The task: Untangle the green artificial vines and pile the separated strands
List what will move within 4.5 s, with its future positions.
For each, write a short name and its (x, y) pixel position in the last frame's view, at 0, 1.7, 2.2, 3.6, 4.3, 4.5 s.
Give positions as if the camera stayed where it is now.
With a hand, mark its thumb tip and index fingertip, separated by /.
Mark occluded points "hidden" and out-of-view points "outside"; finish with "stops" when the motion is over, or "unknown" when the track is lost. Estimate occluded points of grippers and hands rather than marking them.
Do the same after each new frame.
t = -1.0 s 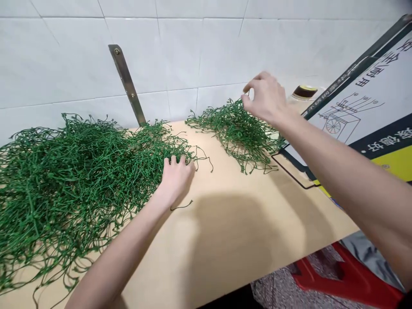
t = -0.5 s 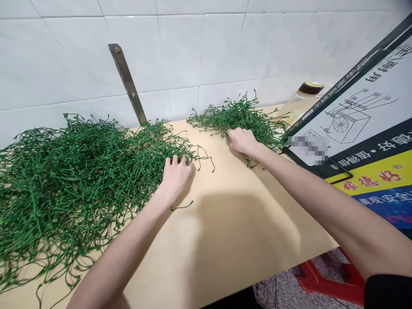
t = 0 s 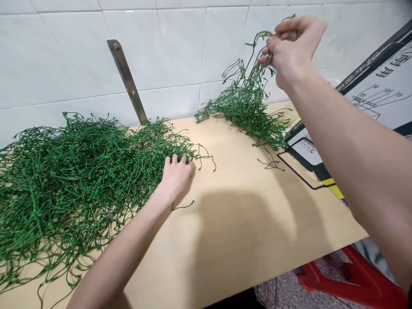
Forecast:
small tangle of green artificial vines: (248, 110) (245, 123) stops
loose clump of green vine strands: hidden (247, 192) (257, 197) (249, 195) (253, 193) (260, 156)
left hand: (188, 169)/(188, 170) (203, 196)/(204, 195) (229, 176)/(225, 160) (209, 160)/(216, 142) (170, 152)/(173, 137) (203, 178)/(205, 169)
right hand: (269, 45)/(282, 30) (275, 170)/(267, 170) (259, 152)/(263, 144) (245, 146)/(244, 143) (245, 164)/(242, 162) (266, 134)/(266, 129)

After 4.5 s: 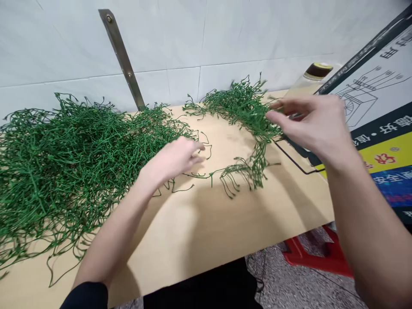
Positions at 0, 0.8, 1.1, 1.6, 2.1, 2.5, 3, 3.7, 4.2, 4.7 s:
branched green artificial vine sprig: (230, 176) (226, 166) (219, 162) (218, 194) (211, 184) (209, 178) (216, 179) (218, 178) stops
loose clump of green vine strands: (259, 139) (253, 126) (244, 135) (244, 135) (244, 135) hidden hidden hidden hidden hidden
left hand: (203, 160)/(205, 152) (201, 173)/(200, 176) (198, 154)/(195, 157) (206, 135)/(196, 146) (214, 159)/(208, 162) (212, 160)/(207, 161) (210, 161)/(206, 157) (209, 159)/(205, 158) (212, 160)/(206, 158) (208, 156)/(210, 155)
right hand: (267, 116)/(267, 111) (262, 91)/(292, 64) (213, 168)/(208, 159) (213, 171)/(216, 172) (208, 150)/(211, 159) (212, 157)/(225, 161) (212, 163)/(222, 159) (212, 160)/(222, 157) stops

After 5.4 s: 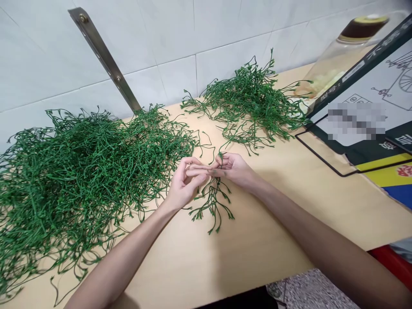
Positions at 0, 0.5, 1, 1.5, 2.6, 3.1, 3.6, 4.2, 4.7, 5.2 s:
branched green artificial vine sprig: (213, 197) (212, 192) (213, 182) (221, 187) (222, 195) (219, 200) stops
left hand: (209, 175)/(199, 166) (208, 173)/(202, 159) (192, 160)/(190, 151) (188, 171)/(177, 183) (212, 178)/(217, 179) (206, 170)/(214, 166) (205, 170)/(199, 155) (209, 175)/(210, 166) (211, 180)/(208, 163) (210, 173)/(198, 163)
right hand: (206, 177)/(219, 165) (206, 167)/(220, 163) (213, 157)/(228, 156) (217, 159)/(228, 153) (210, 171)/(217, 165) (206, 179)/(220, 166) (207, 174)/(222, 165) (207, 173)/(220, 164) (207, 176)/(222, 164) (207, 179)/(219, 168)

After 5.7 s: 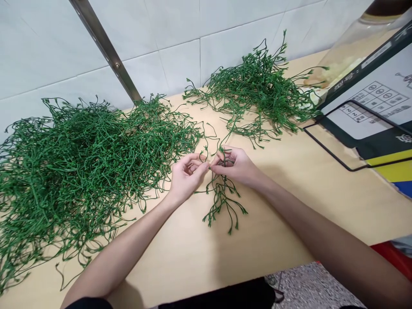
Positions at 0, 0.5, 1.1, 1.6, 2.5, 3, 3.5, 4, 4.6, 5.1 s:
branched green artificial vine sprig: (222, 194) (216, 194) (216, 189) (216, 190) (211, 189) (207, 186) (205, 188) (206, 188) stops
left hand: (213, 163)/(204, 160) (207, 161)/(195, 144) (212, 165)/(214, 158) (211, 162)/(207, 174) (206, 163)/(207, 159) (200, 157)/(196, 157) (201, 159)/(199, 159) (216, 172)/(211, 162) (214, 170)/(214, 164) (208, 166)/(213, 166)
right hand: (208, 171)/(220, 163) (207, 170)/(225, 162) (211, 167)/(227, 158) (210, 169)/(226, 161) (212, 163)/(226, 163) (211, 166)/(222, 164) (209, 167)/(228, 163) (210, 164)/(228, 161) stops

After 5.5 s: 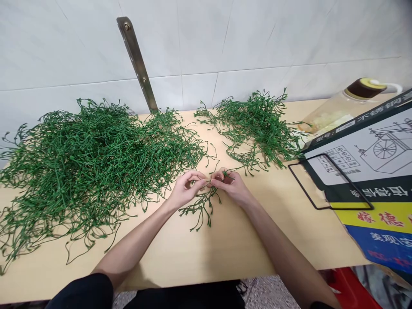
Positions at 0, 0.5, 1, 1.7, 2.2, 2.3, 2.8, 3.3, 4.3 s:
left hand: (207, 181)/(206, 180) (201, 178)/(208, 174) (208, 182)/(199, 166) (206, 185)/(216, 172) (207, 185)/(214, 177) (208, 186)/(215, 176) (208, 187)/(214, 175) (204, 180)/(208, 178) (206, 182)/(206, 178)

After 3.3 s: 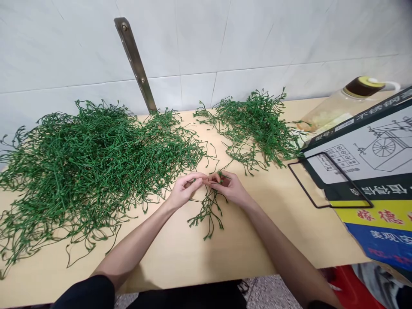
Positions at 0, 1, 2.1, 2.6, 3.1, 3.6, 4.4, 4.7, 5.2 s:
branched green artificial vine sprig: (209, 205) (210, 205) (208, 203) (207, 207) (207, 207) (206, 209) (196, 201) (198, 201) (200, 201)
left hand: (204, 180)/(208, 178) (206, 183)/(206, 178) (207, 184)/(207, 178) (211, 193)/(198, 184) (212, 200)/(200, 187) (213, 195)/(202, 188) (208, 190)/(197, 182) (209, 193)/(200, 182) (209, 196)/(201, 180)
right hand: (207, 183)/(220, 184) (208, 185)/(223, 183) (209, 182)/(224, 182) (210, 180)/(226, 185) (208, 187)/(226, 184) (209, 185)/(229, 185) (211, 186)/(226, 183) stops

